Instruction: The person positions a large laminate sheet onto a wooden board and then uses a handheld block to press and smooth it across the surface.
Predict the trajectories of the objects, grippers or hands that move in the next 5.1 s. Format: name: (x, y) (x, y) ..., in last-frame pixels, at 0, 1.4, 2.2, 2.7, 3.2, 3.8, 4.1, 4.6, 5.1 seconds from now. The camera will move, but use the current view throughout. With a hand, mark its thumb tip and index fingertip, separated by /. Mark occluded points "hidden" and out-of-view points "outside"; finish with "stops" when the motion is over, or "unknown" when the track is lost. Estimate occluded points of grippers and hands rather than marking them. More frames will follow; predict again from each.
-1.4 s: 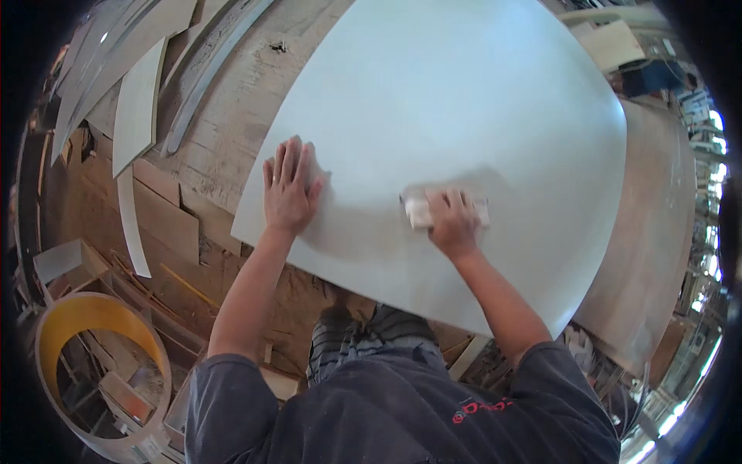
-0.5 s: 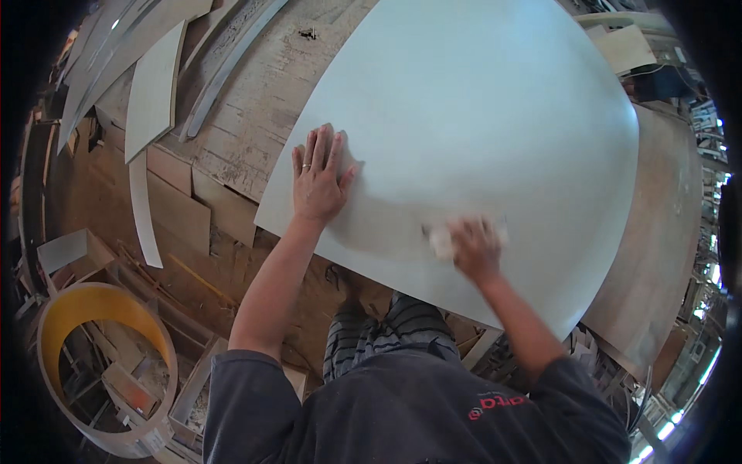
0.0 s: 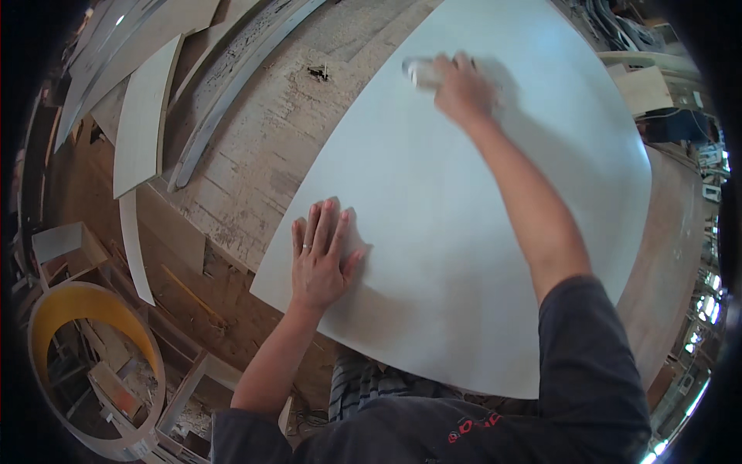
large white laminate sheet: (481, 180) (481, 180) (481, 180) (481, 180) (491, 168) (500, 159) (500, 176) (491, 179) (504, 184)
cloth-wrapped smoothing block: (450, 79) (520, 326) (537, 331) (468, 415) (514, 387) (509, 393) (487, 406) (546, 383) (530, 316)
left hand: (358, 250)/(346, 211) (486, 287)/(490, 252) (487, 280)/(495, 247) (449, 317)/(438, 310) (422, 339)/(413, 334) (407, 336)/(405, 329) (367, 345)/(367, 337) (406, 371)/(405, 357) (425, 403)/(421, 382)
right hand: (448, 86)/(440, 69) (516, 321)/(524, 306) (533, 326)/(543, 312) (472, 417)/(474, 408) (538, 389)/(533, 376) (534, 389)/(526, 379) (510, 401)/(503, 393) (542, 390)/(549, 367) (518, 333)/(528, 288)

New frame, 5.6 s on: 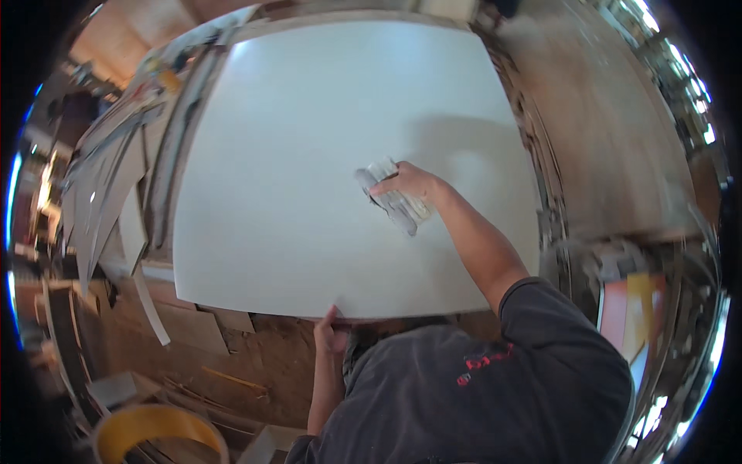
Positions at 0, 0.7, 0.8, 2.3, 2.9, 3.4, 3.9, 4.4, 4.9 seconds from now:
large white laminate sheet: (354, 139) (372, 147) stops
cloth-wrapped smoothing block: (393, 196) (436, 238) (442, 229) (420, 334) (486, 223) (518, 150) (498, 185) (408, 322) (474, 191)
left hand: (336, 308)/(334, 298) (372, 207)/(361, 183) (376, 205)/(367, 180) (390, 194)/(380, 168) (385, 198)/(376, 173) (380, 210)/(373, 183) (388, 203)/(381, 177) (391, 200)/(382, 174) (387, 204)/(378, 179)
right hand: (375, 194)/(377, 183) (424, 235)/(417, 222) (429, 227)/(424, 214) (408, 333)/(408, 318) (475, 217)/(474, 200) (507, 147)/(506, 134) (492, 183)/(493, 170) (402, 324)/(399, 308) (467, 188)/(462, 174)

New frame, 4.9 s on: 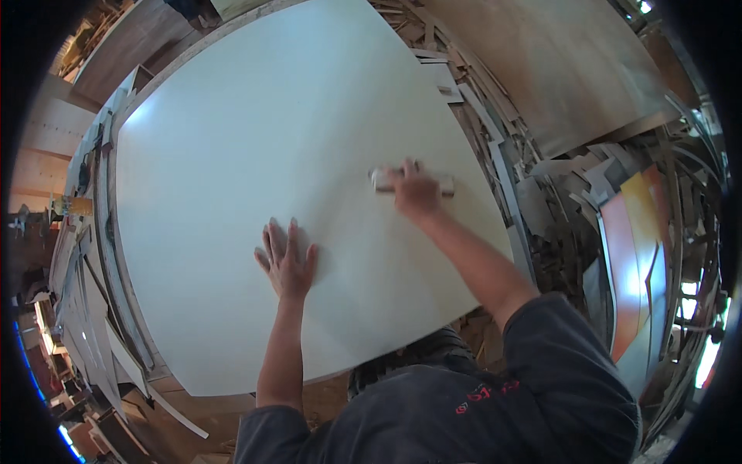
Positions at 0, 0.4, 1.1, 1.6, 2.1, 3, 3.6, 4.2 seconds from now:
cloth-wrapped smoothing block: (412, 183) (423, 49) (390, 362) (410, 274) (430, 81) (440, 363) (512, 325) (555, 297)
left hand: (317, 245)/(295, 222) (314, 255)/(292, 230) (312, 231)/(295, 208) (311, 237)/(294, 216) (313, 248)/(296, 225) (306, 237)/(289, 216) (410, 225)/(372, 212) (415, 220)/(380, 206)
right hand: (401, 184)/(390, 169) (401, 61)/(402, 54) (378, 365)/(372, 356) (394, 276)/(388, 260) (421, 86)/(420, 75) (432, 369)/(429, 356) (524, 354)/(525, 349) (553, 301)/(554, 294)

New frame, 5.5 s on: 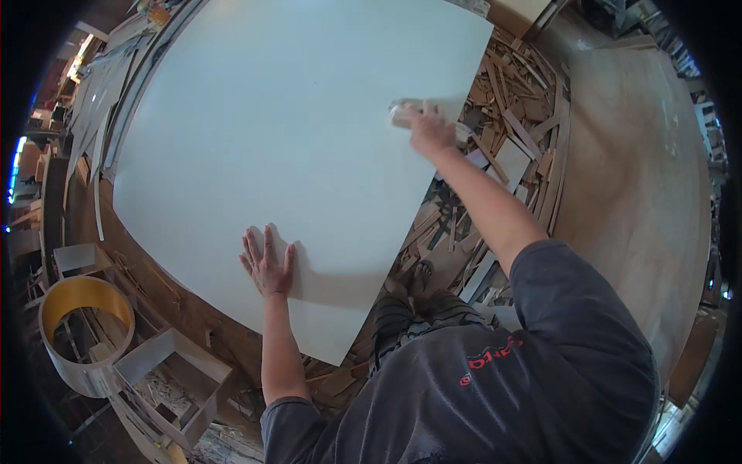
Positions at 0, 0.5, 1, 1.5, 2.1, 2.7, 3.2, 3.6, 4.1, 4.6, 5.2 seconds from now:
cloth-wrapped smoothing block: (427, 122) (384, 200) (419, 36) (407, 10) (365, 171) (220, 80) (360, 193) (213, 123) (256, 109) (365, 112) (366, 96)
left hand: (293, 245)/(266, 226) (292, 233)/(263, 222) (288, 178)/(258, 179) (291, 176)/(260, 176) (257, 223)/(232, 229) (263, 232)/(233, 238) (258, 223)/(230, 231) (267, 229)/(236, 236) (262, 224)/(231, 231) (298, 162)/(259, 166) (304, 159)/(262, 162)
right hand: (416, 127)/(406, 107) (383, 195)/(364, 178) (412, 41)/(401, 30) (393, 14)/(389, 3) (360, 187)/(335, 179) (213, 88)/(207, 83) (357, 203)/(334, 201) (211, 134)/(201, 133) (257, 118)/(241, 116) (365, 120)/(346, 108) (288, 51)/(277, 48)

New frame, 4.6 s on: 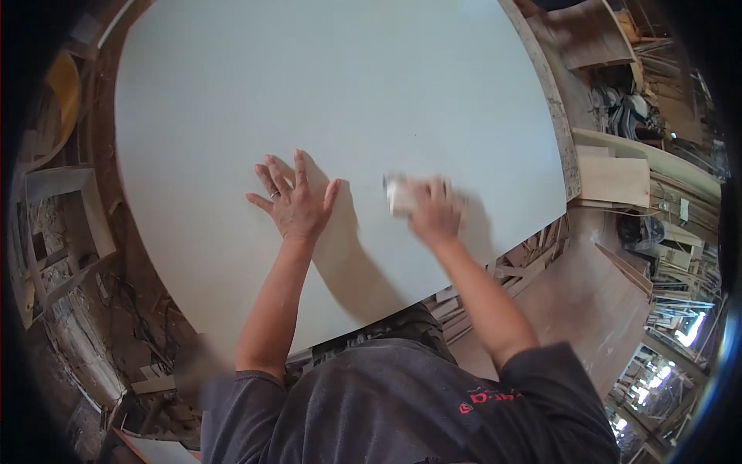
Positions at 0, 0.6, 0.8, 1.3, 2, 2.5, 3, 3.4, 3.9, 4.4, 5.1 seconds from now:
cloth-wrapped smoothing block: (423, 200) (438, 186) (442, 182) (456, 258) (513, 39) (453, 233) (501, 136) (533, 71) (483, 189) (466, 250) (477, 11)
left hand: (331, 184)/(294, 152) (337, 185)/(300, 151) (338, 177)/(301, 144) (363, 164)/(328, 134) (362, 181)/(337, 148) (369, 163)/(338, 133) (362, 173)/(335, 142) (361, 180)/(336, 148) (370, 164)/(338, 130) (346, 166)/(315, 135) (339, 190)/(309, 160)
right hand: (415, 205)/(413, 180) (428, 72)/(422, 55) (441, 190)/(432, 168) (449, 261)/(442, 246) (504, 36)/(503, 25) (439, 234)/(438, 213) (492, 134)/(495, 118) (525, 66)/(528, 56) (475, 193)/(472, 173) (457, 251)/(453, 240) (468, 10)/outside

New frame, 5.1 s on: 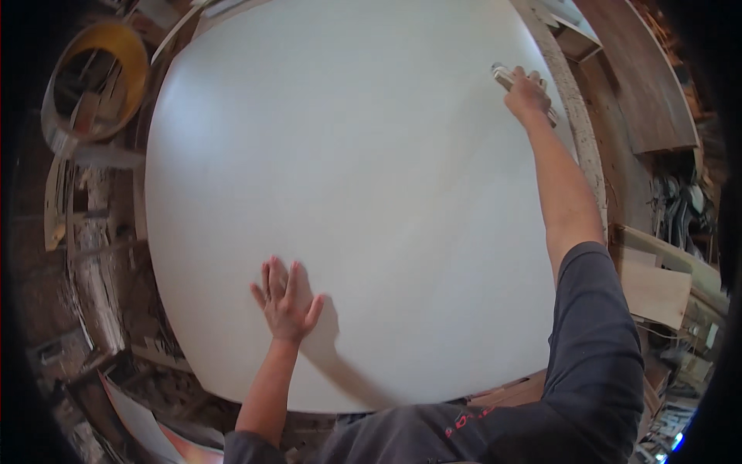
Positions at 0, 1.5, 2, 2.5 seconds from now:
cloth-wrapped smoothing block: (524, 94) (369, 160) (402, 374) (463, 132)
left hand: (318, 294)/(294, 262) (247, 275)/(223, 251) (248, 271)/(225, 248) (240, 284)/(218, 261)
right hand: (513, 93)/(515, 76) (366, 147)/(358, 124) (397, 376)/(391, 363) (454, 139)/(457, 115)

